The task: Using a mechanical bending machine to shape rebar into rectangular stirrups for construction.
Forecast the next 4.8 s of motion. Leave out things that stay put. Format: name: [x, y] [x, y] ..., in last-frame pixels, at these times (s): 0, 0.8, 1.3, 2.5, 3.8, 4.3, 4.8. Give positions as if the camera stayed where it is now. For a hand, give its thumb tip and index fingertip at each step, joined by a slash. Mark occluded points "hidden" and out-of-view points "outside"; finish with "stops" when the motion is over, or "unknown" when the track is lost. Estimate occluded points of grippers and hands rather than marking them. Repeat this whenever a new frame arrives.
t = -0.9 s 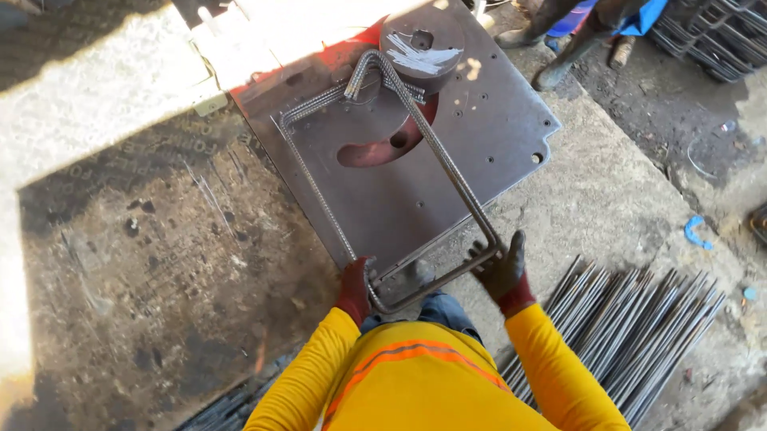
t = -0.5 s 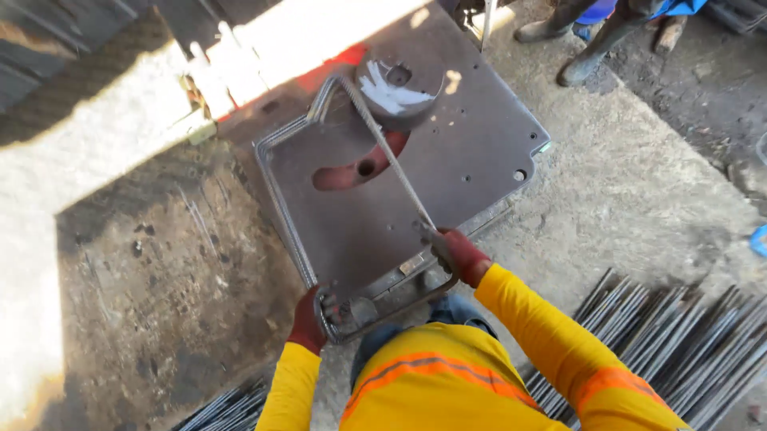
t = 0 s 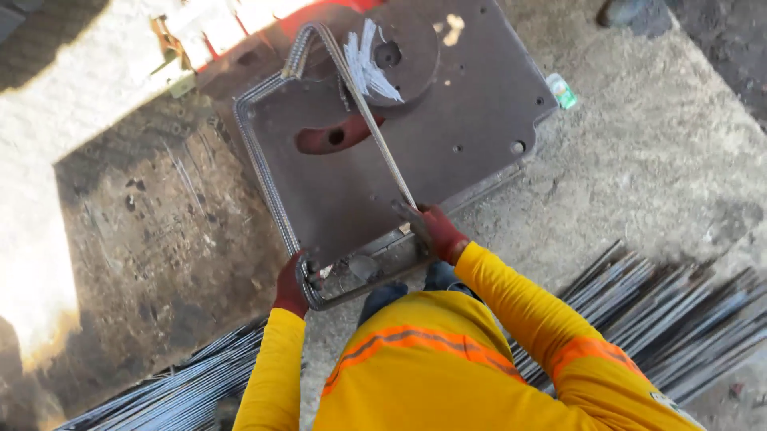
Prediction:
bunch of rectangular rebar stirrups: [327, 170] [304, 179] [330, 173] outside hidden hidden hidden
left hand: [303, 249]/[306, 259] [279, 250]/[294, 258] [328, 254]/[333, 261] outside unknown
right hand: [393, 193]/[397, 204] [379, 208]/[385, 221] [401, 175]/[400, 191] outside unknown

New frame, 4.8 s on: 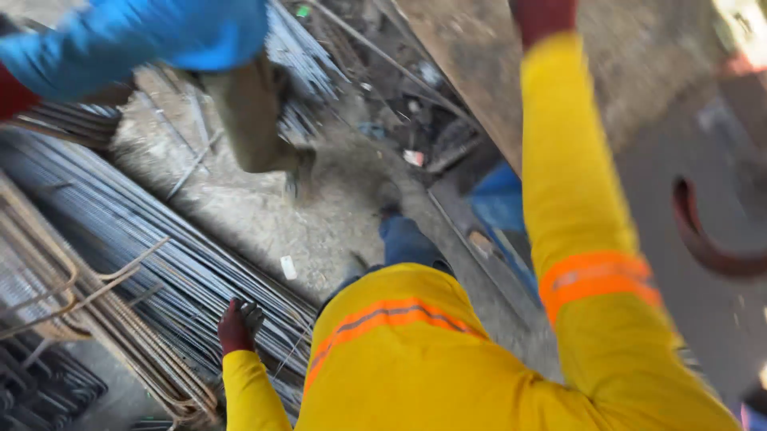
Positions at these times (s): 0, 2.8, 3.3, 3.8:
small bunch of straight rebar rods: hidden [250, 81] [248, 78] [209, 21]
left hand: [255, 316]/[241, 306] [268, 91]/[253, 101] [264, 92]/[255, 94] [249, 51]/[248, 65]

